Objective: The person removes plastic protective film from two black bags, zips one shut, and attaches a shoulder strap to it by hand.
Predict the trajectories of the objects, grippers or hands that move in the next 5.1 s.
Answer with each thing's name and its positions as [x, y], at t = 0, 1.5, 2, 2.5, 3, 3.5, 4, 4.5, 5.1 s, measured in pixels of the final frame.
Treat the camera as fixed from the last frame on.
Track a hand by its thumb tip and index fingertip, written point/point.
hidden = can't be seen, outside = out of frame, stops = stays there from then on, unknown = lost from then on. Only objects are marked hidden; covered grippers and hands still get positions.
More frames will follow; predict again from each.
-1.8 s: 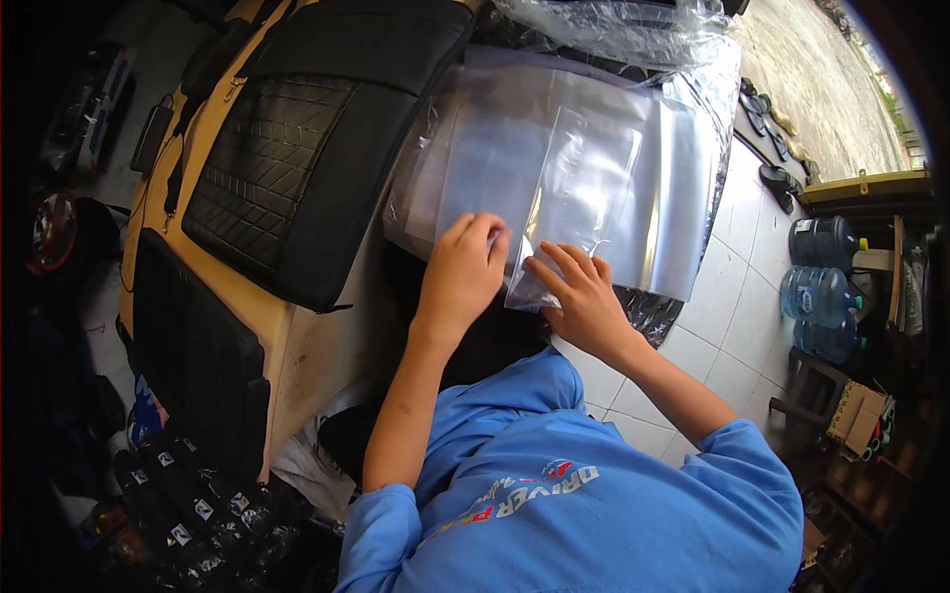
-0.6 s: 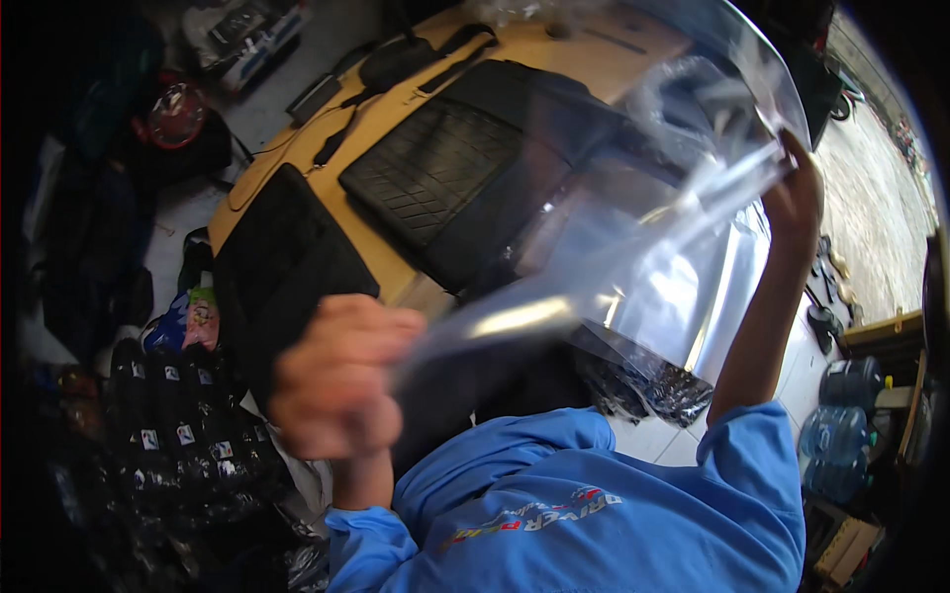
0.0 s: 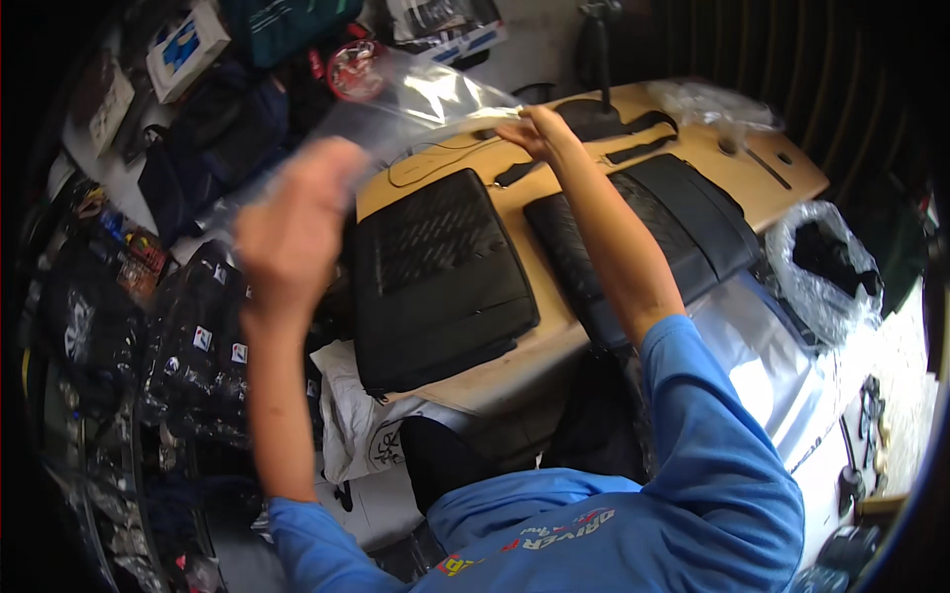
clear plastic bag: [393, 126] [439, 251] [448, 244] [452, 242] [433, 243] [431, 257] [422, 262] [431, 258] [445, 263]
black quilted laptop bag: [646, 237] [646, 237] [646, 237] [626, 250] [634, 247] [724, 304] [689, 362] [674, 384] [625, 346]
left hand: [327, 165]/[331, 141] [506, 230]/[504, 217] [476, 273]/[473, 254] [494, 249]/[494, 236] [496, 249]/[493, 241] [509, 255]/[512, 239] [506, 251]/[518, 228] [516, 267]/[532, 247] [518, 277]/[532, 256]
right hand: [515, 102]/[508, 107] [538, 242]/[527, 234] [557, 240]/[547, 216] [678, 179]/[699, 157] [718, 214]/[714, 222] [849, 341]/[837, 331] [831, 416]/[842, 393] [814, 390]/[812, 370] [753, 356]/[745, 332]

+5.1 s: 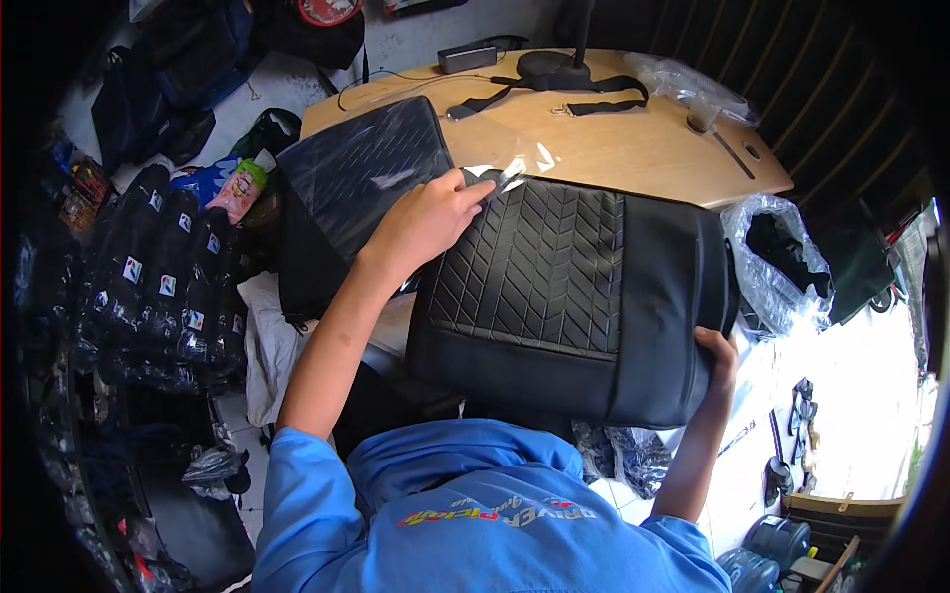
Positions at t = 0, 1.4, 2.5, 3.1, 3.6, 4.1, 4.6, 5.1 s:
clear plastic bag: [398, 178] [379, 182] [372, 171] [368, 168] [378, 169] [399, 170] [410, 180] [411, 161]
black quilted laptop bag: [572, 296] [562, 266] [556, 255] [565, 256] [574, 257] [563, 263] [557, 249] [547, 237]
left hand: [472, 204]/[490, 184] [396, 262]/[402, 224] [386, 247]/[383, 236] [394, 238]/[397, 224] [405, 246]/[410, 230] [458, 254]/[479, 221] [567, 103]/[536, 109] [531, 84]/[526, 81]
right hand: [705, 329]/[699, 306] [685, 311]/[682, 292] [683, 315]/[669, 305] [661, 341]/[652, 338] [665, 346]/[656, 336] [645, 349]/[647, 327] [652, 328]/[655, 293] [626, 292]/[627, 268]

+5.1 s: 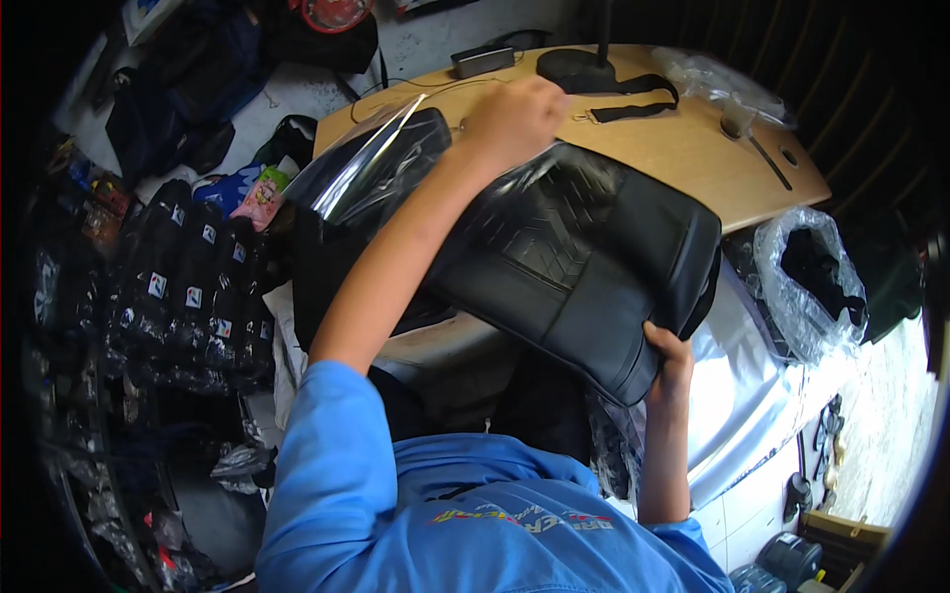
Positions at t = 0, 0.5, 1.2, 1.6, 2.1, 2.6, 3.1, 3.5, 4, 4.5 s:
clear plastic bag: [423, 185] [423, 170] [397, 209] [405, 201] [426, 186] [404, 205] [392, 230] [372, 257] [359, 277] [399, 252]
black quilted laptop bag: [572, 259] [538, 242] [552, 261] [525, 232] [433, 197] [411, 212] [396, 220] [392, 214] stops
left hand: [548, 96]/[544, 91] [425, 197]/[429, 199] [553, 93]/[538, 98] [569, 78]/[551, 103] [619, 56]/[610, 77] [551, 233]/[533, 210] [560, 292]/[545, 272] [505, 354]/[501, 327] [418, 414]/[414, 396] [343, 327]/[350, 325]
right hand: [650, 326]/[654, 296] [594, 337]/[603, 311] [628, 325]/[634, 287] [616, 290]/[619, 254] [519, 233]/[519, 203] [531, 226]/[493, 222] [463, 237]/[449, 237] [450, 236]/[445, 239] [468, 201]/[445, 207] [472, 270]/[471, 272]

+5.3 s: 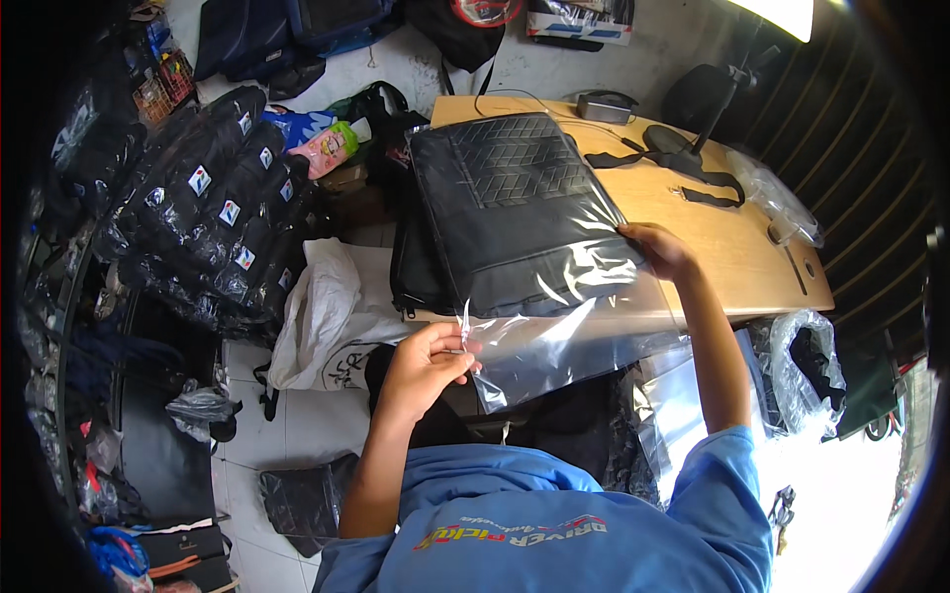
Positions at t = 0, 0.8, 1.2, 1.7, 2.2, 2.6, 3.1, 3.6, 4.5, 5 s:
clear plastic bag: [531, 249] [536, 252] [533, 259] [535, 254] [575, 169] [334, 246] [306, 496] [298, 498] stops
black quilted laptop bag: [520, 215] [529, 224] [527, 231] [532, 224] [549, 127] [286, 227] [300, 505] stops
black quilted laptop bag: [420, 259] [420, 259] [420, 259] [420, 259] hidden hidden hidden hidden [499, 220] [579, 210]
left hand: [469, 343]/[470, 330] [486, 149]/[469, 125] [546, 130]/[546, 110] [485, 125]/[475, 121] [400, 188]/[418, 223] [234, 363]/[244, 334] [287, 515]/[284, 511] [318, 536]/[322, 534] [434, 304]/[425, 296] [543, 295]/[537, 285]
right hand: [622, 218]/[611, 228] [541, 160]/[540, 136] [584, 234]/[585, 197] [624, 225]/[618, 237] [659, 55]/[650, 37] [373, 70]/[367, 62] [330, 301]/[323, 274] [392, 281]/[390, 255] [493, 303]/[492, 289] [630, 274]/[640, 261]

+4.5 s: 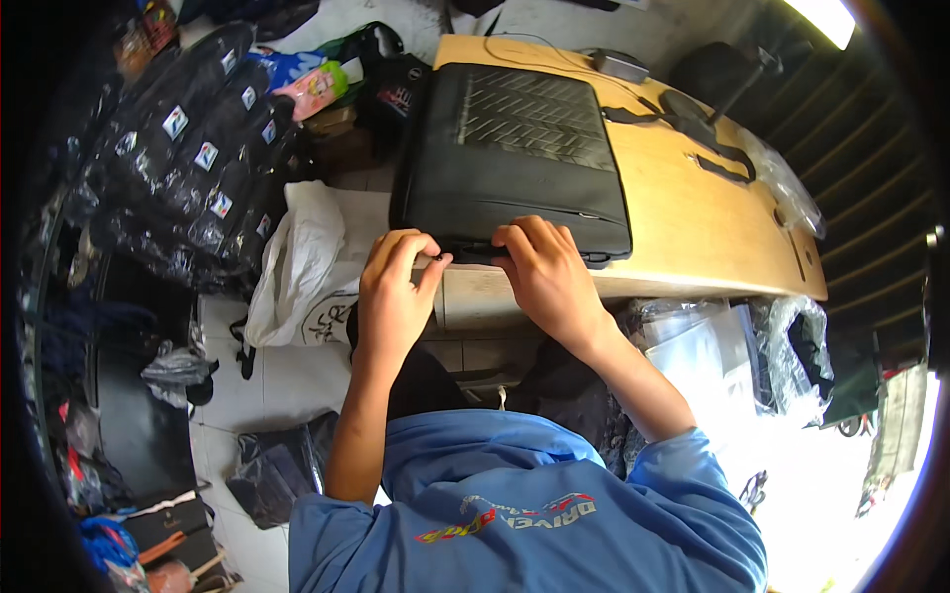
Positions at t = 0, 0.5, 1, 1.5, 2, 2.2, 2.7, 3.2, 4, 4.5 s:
black quilted laptop bag: [517, 160] [597, 157] [639, 163] [678, 173] [718, 191] [719, 192] [728, 191] [731, 192] [734, 196] [718, 249]
left hand: [437, 249]/[427, 239] [566, 246]/[562, 234] [644, 227]/[641, 196] [667, 229]/[661, 223] [728, 253]/[721, 251] [732, 259]/[730, 256] [753, 246]/[745, 244] [769, 263]/[760, 261] [693, 167]/[684, 172] [627, 204]/[618, 206]
right hand: [504, 251]/[505, 236] [655, 233]/[668, 221] [687, 249]/[704, 237] [721, 255]/[738, 248] [734, 281]/[761, 248] [731, 265]/[753, 241] [758, 261]/[769, 259] [764, 263]/[778, 262] [798, 282]/[810, 281] [785, 354]/[794, 349]

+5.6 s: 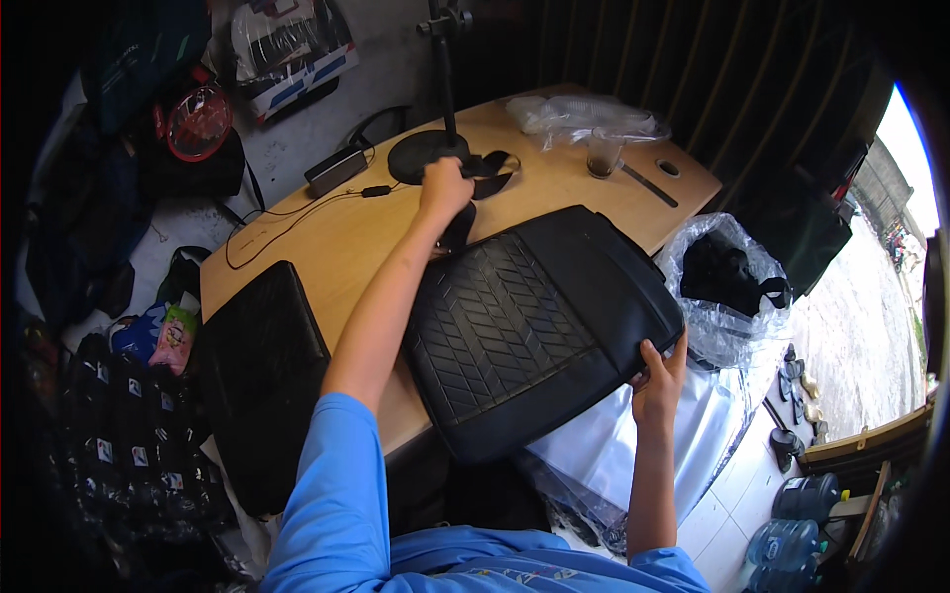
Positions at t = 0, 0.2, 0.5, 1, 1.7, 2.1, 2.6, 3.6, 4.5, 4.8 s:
black quilted laptop bag: [534, 326] [501, 309] [456, 289] [446, 309] stops
black shoulder strap: [475, 185] [441, 154] [377, 85] [247, 274] [147, 419] [210, 398] [244, 420] [245, 486] [318, 471] [439, 442]
left hand: [465, 173]/[459, 162] [424, 106]/[421, 91] [345, 32]/[341, 4] [143, 359]/[119, 328] [253, 533]/[226, 498] [351, 494]/[282, 447] [276, 500]/[288, 474] [250, 467]/[229, 431] [296, 389]/[287, 362] [438, 357]/[409, 335]
right hand: [645, 338]/[673, 311] [614, 311]/[639, 286] [560, 286]/[595, 265] [327, 219]/[294, 186] unknown

